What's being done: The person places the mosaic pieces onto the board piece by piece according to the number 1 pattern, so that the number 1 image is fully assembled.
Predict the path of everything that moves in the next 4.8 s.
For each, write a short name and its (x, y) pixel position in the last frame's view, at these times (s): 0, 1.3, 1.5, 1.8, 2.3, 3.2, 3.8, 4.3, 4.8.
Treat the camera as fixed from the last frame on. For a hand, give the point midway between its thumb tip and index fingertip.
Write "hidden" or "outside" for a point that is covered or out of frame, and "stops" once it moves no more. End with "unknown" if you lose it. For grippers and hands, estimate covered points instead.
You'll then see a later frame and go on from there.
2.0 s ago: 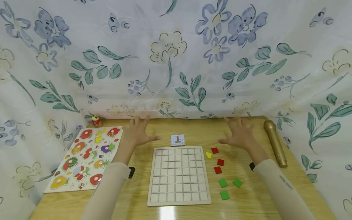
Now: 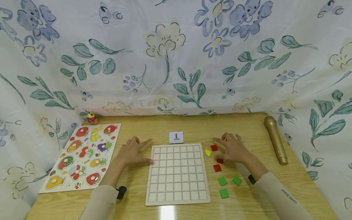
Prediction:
yellow triangular tile: (208, 153) (208, 153) (208, 153) (208, 153) (208, 153) (209, 154) (205, 151) (193, 153) (186, 153)
left hand: (149, 150) (149, 158) stops
right hand: (210, 148) (205, 152) (205, 152) (205, 152) (205, 153) (207, 154) (203, 153) (191, 154) (184, 155)

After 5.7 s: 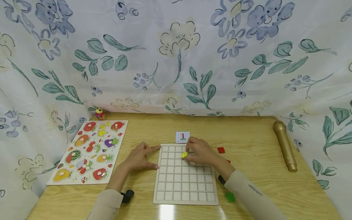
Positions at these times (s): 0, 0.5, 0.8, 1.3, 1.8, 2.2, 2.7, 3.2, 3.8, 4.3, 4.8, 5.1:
red square tile: (221, 150) (221, 150) (221, 150) (221, 150) (221, 150) (221, 150) (221, 150) (221, 150) (221, 150) (221, 151) (215, 150) (209, 151)
right hand: (182, 156) (178, 156) (176, 156) (176, 156) (179, 154) (195, 152) (210, 151) (217, 151) (218, 152) (218, 153) (210, 153) (204, 153)

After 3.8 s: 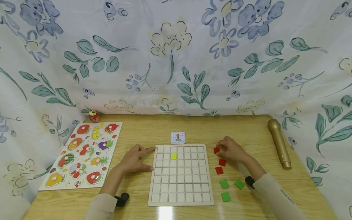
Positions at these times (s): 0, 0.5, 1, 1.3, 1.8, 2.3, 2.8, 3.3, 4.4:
red square tile: (216, 150) (216, 151) (210, 150) (203, 151) (198, 152) (193, 154) (188, 154) (184, 155) (180, 156)
right hand: (213, 152) (213, 153) (205, 153) (199, 154) (193, 155) (189, 157) (184, 156) (180, 157) (176, 157)

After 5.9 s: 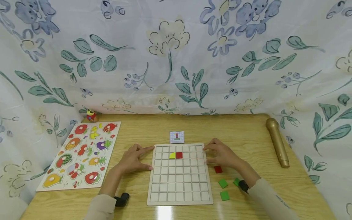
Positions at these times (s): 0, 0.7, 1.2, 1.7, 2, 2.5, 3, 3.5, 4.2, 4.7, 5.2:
red square tile: (221, 161) (221, 161) (221, 161) (221, 161) (221, 161) (221, 161) (220, 159) (213, 159) (202, 159) (195, 160) (189, 161)
right hand: (201, 156) (213, 158) (216, 161) (218, 163) (218, 163) (218, 163) (217, 162) (210, 162) (199, 162) (192, 163) (185, 163)

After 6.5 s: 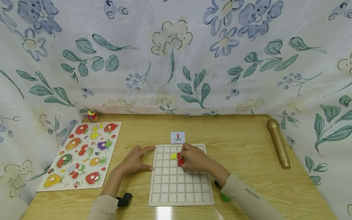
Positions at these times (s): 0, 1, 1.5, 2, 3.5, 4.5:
red square tile: (220, 172) (220, 172) (220, 172) (220, 172) (220, 171) (193, 170)
right hand: (178, 164) (189, 159) (212, 163) (217, 169) (215, 172) (188, 173)

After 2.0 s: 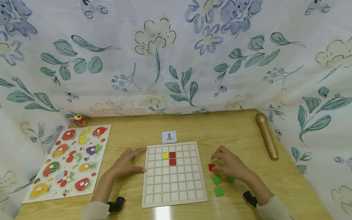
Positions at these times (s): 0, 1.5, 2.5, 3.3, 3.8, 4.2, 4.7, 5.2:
red square tile: (212, 167) (211, 167) (184, 169) (172, 169) stops
right hand: (208, 165) (207, 169) (180, 171) (169, 171) (170, 171) (169, 171) (176, 169) (194, 173)

